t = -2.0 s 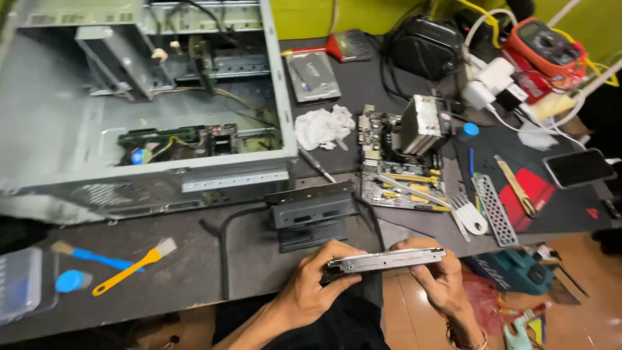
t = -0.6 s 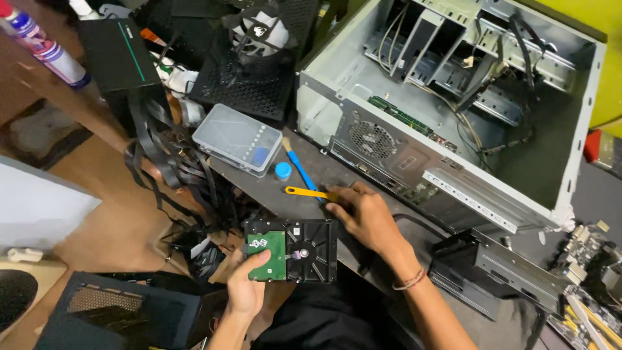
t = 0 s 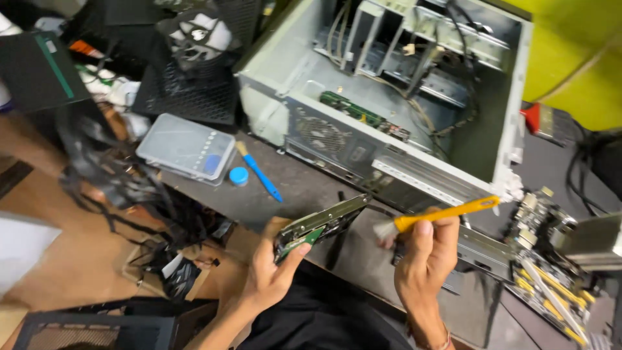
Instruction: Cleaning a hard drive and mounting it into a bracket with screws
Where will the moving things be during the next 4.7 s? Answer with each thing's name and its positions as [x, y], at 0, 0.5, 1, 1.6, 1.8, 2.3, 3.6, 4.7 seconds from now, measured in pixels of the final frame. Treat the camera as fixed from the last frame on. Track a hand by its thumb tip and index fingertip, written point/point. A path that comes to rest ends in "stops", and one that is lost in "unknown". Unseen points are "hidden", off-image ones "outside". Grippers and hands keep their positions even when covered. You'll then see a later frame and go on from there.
3.5-inch hard drive with green label: [321, 227] [378, 240] [366, 234] [360, 228] [363, 225] [361, 253] [346, 245] [346, 240]
yellow-handled brush: [435, 216] [378, 268] [388, 278] [375, 274] [360, 271] [413, 276] [394, 247] [366, 261]
left hand: [302, 246]/[297, 227] [346, 255]/[352, 236] [344, 244]/[346, 227] [337, 240]/[341, 220] [342, 238]/[339, 218] [347, 267]/[346, 262] [301, 228]/[336, 217] [300, 221]/[336, 213]
right hand: [427, 223]/[421, 225] [372, 264]/[368, 280] [379, 270]/[371, 275] [371, 267]/[365, 268] [355, 271]/[343, 250] [401, 266]/[371, 248] [382, 241]/[382, 235] [359, 267]/[353, 253]

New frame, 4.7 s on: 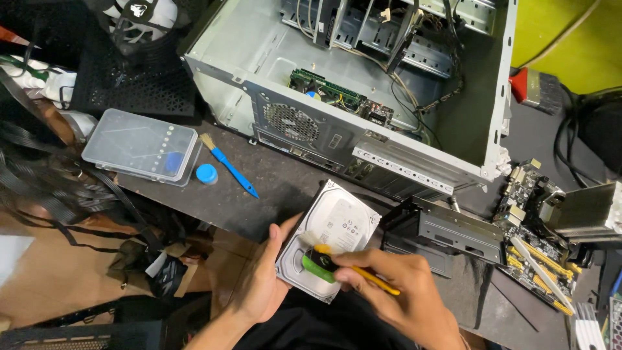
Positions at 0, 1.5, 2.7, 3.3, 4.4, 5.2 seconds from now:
3.5-inch hard drive with green label: [328, 241] [315, 226] [324, 247] [325, 237] [304, 244] [324, 252]
yellow-handled brush: [350, 265] [346, 280] [378, 215] [388, 241] [387, 252] [318, 284]
left hand: [274, 226]/[315, 210] [267, 225]/[293, 200] [312, 270]/[311, 227] [312, 295]/[343, 267] [230, 231]/[292, 222] [261, 231]/[315, 234]
right hand: [342, 277]/[334, 260] [341, 284]/[329, 286] [375, 214]/[363, 209] [368, 251]/[361, 239] [401, 270]/[388, 254] [332, 299]/[311, 288]

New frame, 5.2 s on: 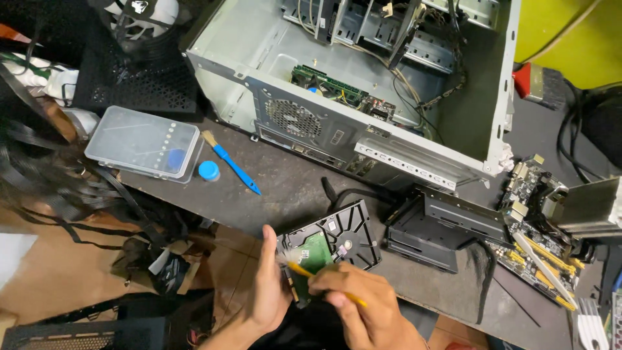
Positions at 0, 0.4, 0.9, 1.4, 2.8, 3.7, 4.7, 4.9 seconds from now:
3.5-inch hard drive with green label: [328, 250] [326, 242] [323, 237] [319, 227] [312, 238] [321, 246] [331, 258] [321, 260]
yellow-handled brush: [323, 281] [334, 285] [328, 274] [311, 289] [386, 267] [368, 280] [337, 277] [378, 255]
left hand: [264, 229]/[318, 232] [272, 225]/[323, 227] [275, 224]/[329, 235] [273, 229]/[323, 232] [249, 232]/[293, 224] [261, 231]/[304, 230] [276, 236]/[324, 251] [268, 235]/[310, 233]
right hand: [336, 296]/[315, 286] [353, 282]/[329, 283] [345, 282]/[324, 280] [311, 312]/[306, 296] [404, 274]/[384, 269] [384, 286]/[370, 288] [343, 296]/[334, 293] [385, 267]/[375, 264]

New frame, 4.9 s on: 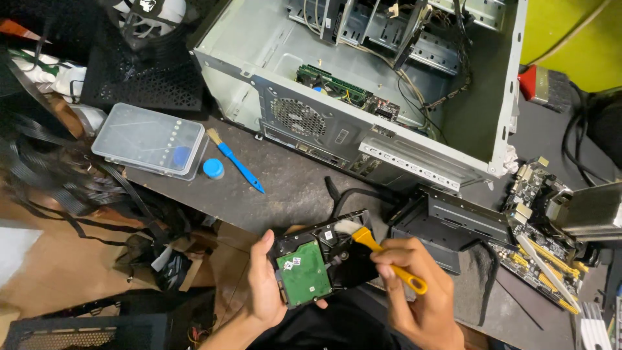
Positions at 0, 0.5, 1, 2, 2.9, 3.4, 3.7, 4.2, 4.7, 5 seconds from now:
3.5-inch hard drive with green label: [324, 259] [322, 258] [313, 251] [320, 236] [334, 273] [335, 267] [333, 259] [275, 236] [339, 246] [479, 294]
yellow-handled brush: [381, 255] [420, 253] [431, 268] [417, 273] [434, 266] [392, 267] [346, 262] [356, 193] [338, 207] [338, 207]
left hand: [270, 233]/[312, 232] [264, 231]/[306, 230] [252, 224]/[305, 238] [264, 222]/[311, 232] [290, 258]/[338, 250] [302, 267]/[338, 246] [294, 252]/[327, 234] [216, 229]/[255, 223] [286, 241]/[325, 216] [498, 347]/[487, 273]
right hand: [387, 266]/[377, 263] [435, 263]/[419, 255] [446, 273]/[425, 264] [435, 282]/[417, 277] [445, 277]/[424, 271] [400, 276]/[388, 277] [354, 270]/[341, 270] [366, 197]/[359, 188] [413, 236]/[381, 226] [487, 347]/[490, 287]

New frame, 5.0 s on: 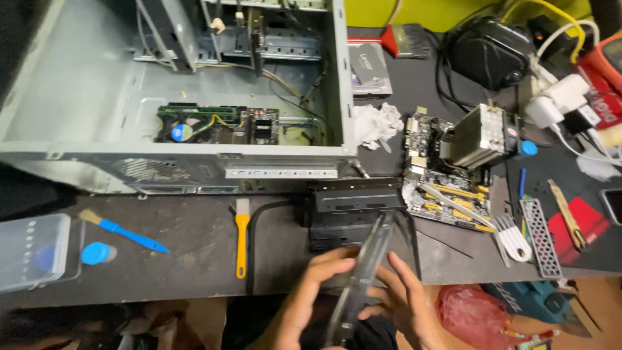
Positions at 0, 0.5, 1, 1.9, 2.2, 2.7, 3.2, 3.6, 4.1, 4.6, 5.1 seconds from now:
3.5-inch hard drive with green label: [362, 280] [476, 268] [455, 274] [441, 225] [438, 221] [408, 219] [378, 231] [377, 232] [373, 231] [408, 233] [445, 276]
black metal drive bracket: [354, 213] [354, 213] [354, 213] [354, 213] [354, 213] [359, 213] [361, 213] [359, 217] [358, 220] [360, 218] [368, 205]
left hand: outside/[353, 262] [484, 328]/[472, 276] [415, 270]/[428, 253] [363, 236]/[357, 230] [353, 225]/[347, 208] [336, 218]/[344, 218] [336, 222]/[344, 221] [339, 230]/[334, 211] [320, 235]/[303, 207] [315, 234]/[308, 220] [445, 300]/[428, 240]
right hand: [392, 323]/[391, 257] [465, 307]/[458, 272] [516, 258]/[416, 282] [456, 232]/[466, 221] [452, 226]/[464, 215] [423, 223]/[431, 212] [400, 231]/[401, 213] [399, 235]/[397, 217] [404, 233]/[393, 221] [437, 241]/[430, 219] [461, 267]/[447, 256]

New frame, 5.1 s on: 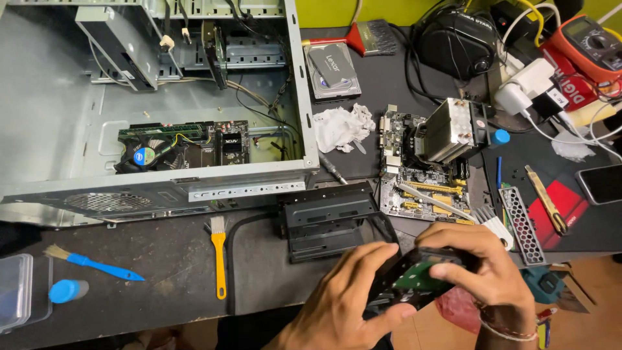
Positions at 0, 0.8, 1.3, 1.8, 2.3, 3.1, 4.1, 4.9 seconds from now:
3.5-inch hard drive with green label: [413, 279] [373, 262] [379, 241] [418, 222] [373, 218] [331, 245] stops
left hand: [411, 307]/[393, 245] [343, 281]/[328, 265] [325, 249]/[328, 233] [300, 238]/[273, 227] [298, 237]/[286, 227] [290, 246]/[278, 239] [297, 254]/[280, 230] [278, 254]/[268, 251]
right hand: [430, 267]/[418, 256] [399, 270]/[403, 241] [409, 243]/[405, 228] [440, 232]/[447, 207] [399, 223]/[400, 201] [357, 241]/[375, 220] [369, 240]/[383, 222] [383, 237]/[389, 228]

